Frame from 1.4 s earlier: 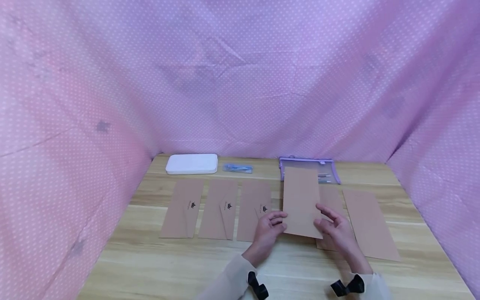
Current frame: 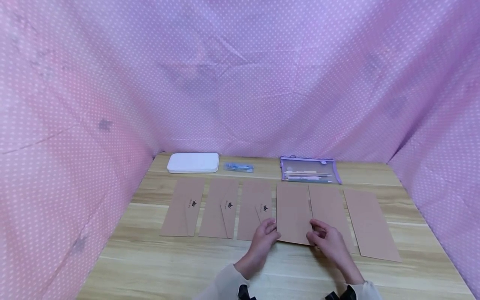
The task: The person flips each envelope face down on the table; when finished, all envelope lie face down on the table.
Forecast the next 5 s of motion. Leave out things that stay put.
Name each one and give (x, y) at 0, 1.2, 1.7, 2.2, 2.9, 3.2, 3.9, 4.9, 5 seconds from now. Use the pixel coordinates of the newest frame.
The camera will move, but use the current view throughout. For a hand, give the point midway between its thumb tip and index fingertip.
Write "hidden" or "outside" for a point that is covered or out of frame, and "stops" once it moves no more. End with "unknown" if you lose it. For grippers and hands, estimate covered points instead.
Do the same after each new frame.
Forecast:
left hand: (278, 230) (277, 228) (256, 208) (239, 199) (236, 199) (237, 200) (231, 198) (231, 194) (230, 194)
right hand: (309, 230) (308, 227) (292, 217) (272, 213) (263, 217) (262, 221) (261, 222) (256, 215) (257, 210)

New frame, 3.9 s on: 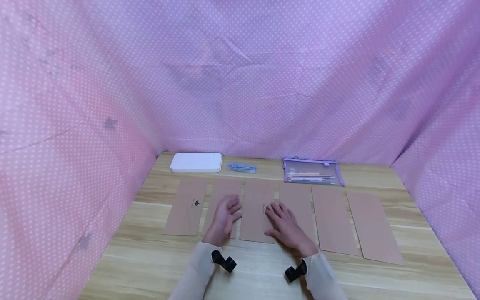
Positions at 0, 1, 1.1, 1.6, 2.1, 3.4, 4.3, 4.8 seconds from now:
brown paper envelope: (258, 210) (259, 209) (259, 209) (257, 208) (260, 208) (272, 210) (276, 211) (283, 205)
left hand: (234, 198) (234, 194) (234, 194) (238, 193) (245, 197) (256, 208) (256, 210) (263, 214)
right hand: (264, 222) (259, 215) (260, 210) (263, 202) (262, 201) (269, 202) (277, 208) (286, 201)

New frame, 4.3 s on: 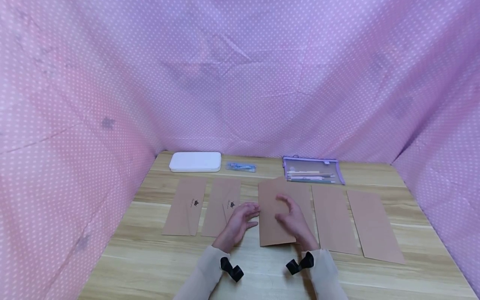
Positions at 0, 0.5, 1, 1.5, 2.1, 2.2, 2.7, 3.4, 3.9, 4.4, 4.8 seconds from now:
brown paper envelope: (276, 211) (283, 205) (283, 204) (273, 199) (264, 206) (262, 208) stops
left hand: (255, 209) (262, 214) (267, 221) (258, 218) (248, 226) (246, 227) (242, 228) (239, 225) (239, 226) (236, 224) (220, 210)
right hand: (276, 208) (286, 201) (287, 199) (285, 204) (279, 220) (277, 222) (272, 227) (275, 227) (276, 228) (273, 230) (266, 226)

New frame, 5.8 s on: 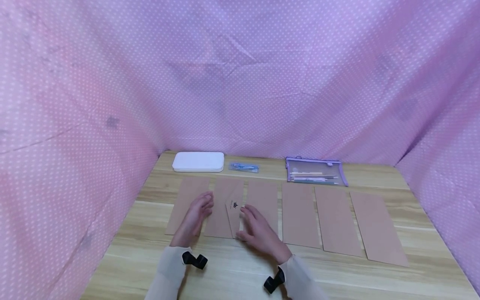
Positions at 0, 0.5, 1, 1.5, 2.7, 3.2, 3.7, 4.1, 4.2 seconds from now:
right hand: (237, 223) (231, 226) (230, 230) (230, 230) (224, 216) (222, 214) (223, 212) stops

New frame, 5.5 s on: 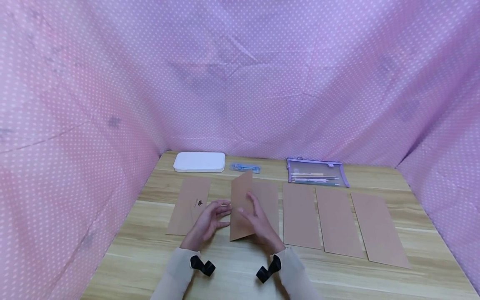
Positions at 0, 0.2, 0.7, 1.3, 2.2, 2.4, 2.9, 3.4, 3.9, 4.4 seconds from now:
brown paper envelope: (242, 206) (244, 207) (245, 206) (253, 197) (244, 195) (238, 195) (228, 201) (227, 205) stops
left hand: (224, 205) (224, 205) (222, 206) (233, 213) (224, 213) (219, 213) (207, 216) (205, 219) stops
right hand: (242, 201) (242, 204) (248, 207) (258, 199) (255, 207) (251, 211) (240, 218) (239, 221) stops

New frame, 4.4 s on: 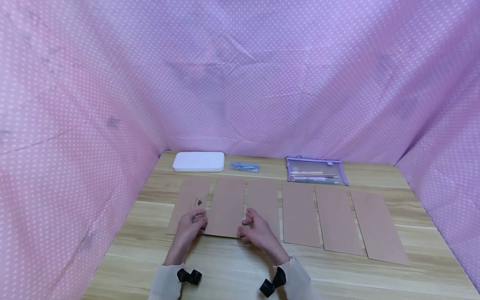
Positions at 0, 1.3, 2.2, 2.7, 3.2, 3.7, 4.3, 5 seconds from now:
left hand: (203, 218) (182, 209) (170, 209) (170, 209) (172, 210) (170, 210) (166, 210) (161, 208)
right hand: (240, 222) (228, 222) (204, 217) (194, 221) (192, 226) stops

